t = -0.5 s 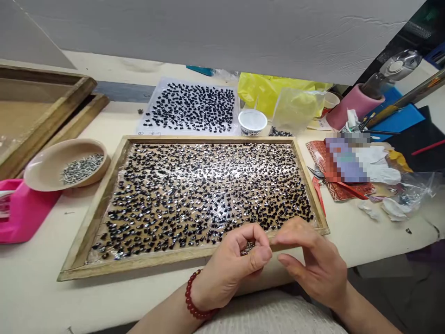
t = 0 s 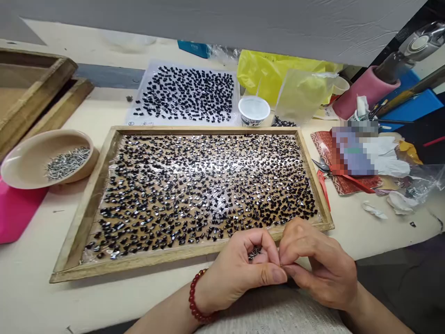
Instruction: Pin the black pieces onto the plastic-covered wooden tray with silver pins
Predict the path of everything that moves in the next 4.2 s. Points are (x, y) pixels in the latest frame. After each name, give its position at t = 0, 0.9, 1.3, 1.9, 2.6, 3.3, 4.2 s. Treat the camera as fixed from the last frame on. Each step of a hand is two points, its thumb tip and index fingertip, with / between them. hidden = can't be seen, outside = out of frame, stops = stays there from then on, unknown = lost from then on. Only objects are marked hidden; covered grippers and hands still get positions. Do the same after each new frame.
single silver pin: (280, 263) (270, 204) (278, 202) (276, 202) (275, 203) (274, 203) hidden
left hand: (294, 279)/(273, 269) (275, 239)/(275, 266) (272, 250)/(264, 282) (272, 252)/(265, 279) (272, 239)/(268, 272) (279, 243)/(269, 267) (268, 235)/(264, 259)
right hand: (286, 268)/(284, 268) (277, 201)/(275, 205) (283, 202)/(282, 205) (280, 201)/(279, 206) (279, 202)/(277, 206) (278, 202)/(277, 206) (280, 226)/(277, 223)

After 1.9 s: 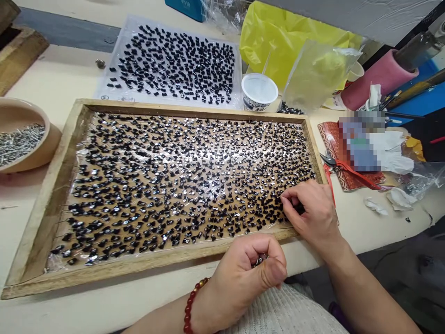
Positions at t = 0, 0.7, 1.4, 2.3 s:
left hand: (290, 263)/(275, 286) (284, 243)/(278, 279) (293, 248)/(279, 273) (280, 239)/(272, 262)
right hand: (285, 196)/(284, 202) (284, 197)/(282, 202) (283, 197)/(282, 202) (288, 226)/(286, 223)

